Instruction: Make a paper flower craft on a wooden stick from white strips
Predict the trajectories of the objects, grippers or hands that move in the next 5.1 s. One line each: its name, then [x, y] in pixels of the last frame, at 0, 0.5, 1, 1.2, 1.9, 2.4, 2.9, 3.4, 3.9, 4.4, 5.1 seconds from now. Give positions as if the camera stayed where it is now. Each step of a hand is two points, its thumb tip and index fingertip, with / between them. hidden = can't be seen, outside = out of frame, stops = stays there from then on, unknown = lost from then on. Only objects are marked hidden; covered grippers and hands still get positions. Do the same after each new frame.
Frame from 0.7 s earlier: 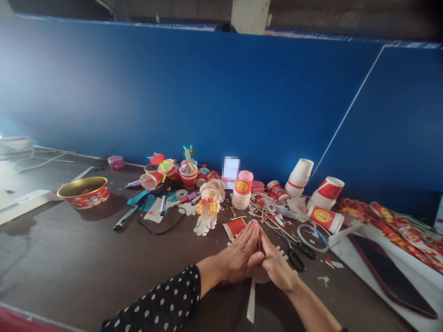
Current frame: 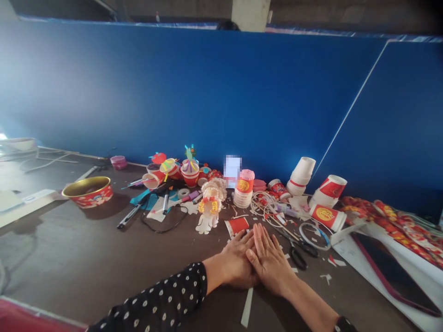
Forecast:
white paper cup cut into radial strips: [253, 275] [254, 269] [252, 259] [252, 259] [251, 259] [252, 256] [253, 257] [257, 253] stops
left hand: [266, 277]/[271, 240] [268, 282]/[271, 241] [257, 277]/[260, 227] [256, 283]/[259, 237] [252, 275]/[256, 228] [256, 280]/[259, 239] [254, 285]/[258, 238] [256, 263]/[265, 240] [258, 293]/[263, 240] [257, 291]/[263, 240] unknown
right hand: [247, 251]/[252, 227] [256, 251]/[259, 225] [255, 263]/[259, 232] [254, 263]/[259, 235] [249, 279]/[249, 239] [251, 272]/[252, 239] [255, 267]/[255, 236] [256, 258]/[258, 232] [257, 267]/[258, 236] [258, 282]/[258, 244] [265, 290]/[259, 248]

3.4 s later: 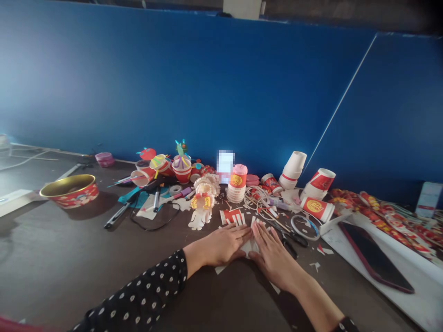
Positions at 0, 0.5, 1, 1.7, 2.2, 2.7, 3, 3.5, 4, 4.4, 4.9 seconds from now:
white paper cup cut into radial strips: [249, 246] [249, 248] [251, 246] [251, 246] [250, 246] [251, 247] [249, 246] [250, 247] [250, 246] [259, 246] [258, 244]
thin wooden stick: [274, 219] [274, 219] [274, 219] [274, 219] [274, 219] [274, 219] [274, 219] [274, 219] [274, 219] [274, 219] [271, 211]
left hand: [248, 255]/[257, 233] [251, 285]/[255, 233] [249, 283]/[256, 233] unknown
right hand: [249, 251]/[251, 226] [249, 260]/[250, 229] [251, 274]/[251, 237] [257, 281]/[252, 241] [256, 285]/[251, 242] [255, 285]/[250, 242] [254, 291]/[249, 244] [252, 291]/[248, 245] [255, 283]/[249, 244] [280, 226]/[275, 223] [283, 221]/[278, 219]

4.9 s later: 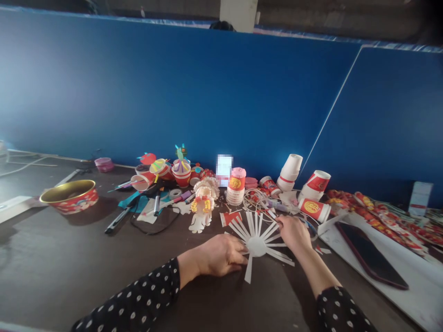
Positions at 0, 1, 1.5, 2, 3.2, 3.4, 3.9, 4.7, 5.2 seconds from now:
white paper cup cut into radial strips: [256, 246] [256, 245] [255, 241] [251, 235] [251, 232] [251, 233] [258, 236] stops
thin wooden stick: [269, 213] [273, 212] [278, 207] [287, 205] [273, 270] [278, 270] [282, 275] stops
left hand: [244, 271]/[248, 268] [250, 277]/[252, 269] [252, 273]/[252, 259] [255, 271]/[255, 246] [254, 273]/[242, 267] [254, 271]/[242, 269] [253, 270]/[244, 271] [255, 275]/[248, 277] [248, 264]/[251, 268]
right hand: [281, 223]/[276, 221] [291, 222]/[288, 222] [293, 215]/[287, 214] [299, 215]/[295, 211] [289, 271]/[291, 275] [285, 270]/[283, 269] [256, 267]/[257, 275] [267, 275]/[263, 281] [259, 276]/[258, 282]

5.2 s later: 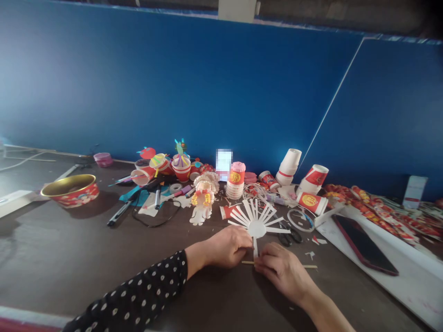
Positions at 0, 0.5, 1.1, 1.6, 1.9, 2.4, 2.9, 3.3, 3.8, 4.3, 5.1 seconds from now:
thin wooden stick: [279, 265] [284, 268] [282, 265] [281, 265] [281, 264] [281, 263] [284, 268] [286, 271] [286, 271] [285, 269] [282, 265]
left hand: [247, 253]/[251, 257] [256, 265]/[252, 264] [254, 264]/[253, 263] [252, 262]/[252, 262] [252, 261]/[252, 259] [255, 263]/[252, 262] [253, 262]/[252, 262] [254, 262]/[251, 263] [253, 259]/[252, 264] [246, 259]/[253, 258] [241, 257]/[253, 251]
right hand: [258, 264]/[257, 269] [262, 260]/[261, 267] [261, 256]/[259, 264] [261, 263]/[258, 270] [260, 261]/[255, 266] [263, 257]/[261, 267] [262, 259]/[260, 267] [268, 261]/[260, 269] [268, 269]/[256, 268] [266, 268]/[256, 265] [266, 263]/[257, 259]

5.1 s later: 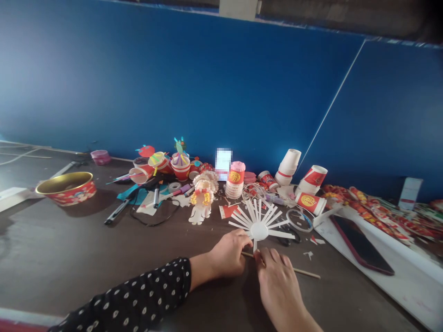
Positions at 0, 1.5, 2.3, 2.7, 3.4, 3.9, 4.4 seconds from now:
thin wooden stick: [281, 265] [281, 259] [280, 259] [281, 257] [280, 251] [279, 250] [279, 247]
left hand: [241, 257]/[252, 251] [251, 259]/[251, 258] [243, 249]/[250, 247] [243, 248]/[251, 246] [248, 252]/[252, 249] [250, 252]/[253, 249] [242, 246]/[254, 240]
right hand: [265, 263]/[256, 259] [270, 273]/[255, 256] [270, 271]/[255, 252] [268, 262]/[255, 247] [263, 253]/[254, 242] [269, 262]/[255, 245] [263, 250]/[255, 242]

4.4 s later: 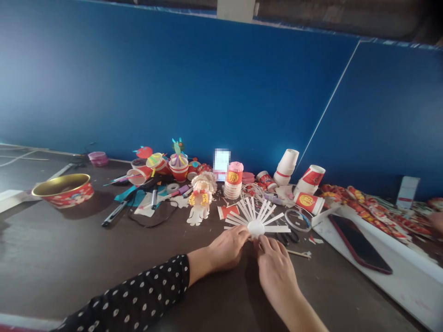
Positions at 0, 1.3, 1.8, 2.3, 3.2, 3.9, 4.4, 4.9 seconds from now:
white paper cup cut into radial strips: [255, 228] [255, 229] [256, 228] [256, 229] [245, 225] stops
left hand: [241, 247]/[253, 240] [254, 238]/[252, 242] [255, 239]/[253, 242] unknown
right hand: [262, 250]/[254, 242] [265, 241]/[255, 237] [261, 239]/[255, 241] [263, 238]/[257, 243] [274, 239]/[271, 245] [264, 244]/[261, 252] [264, 245]/[262, 251] [264, 249]/[262, 255]

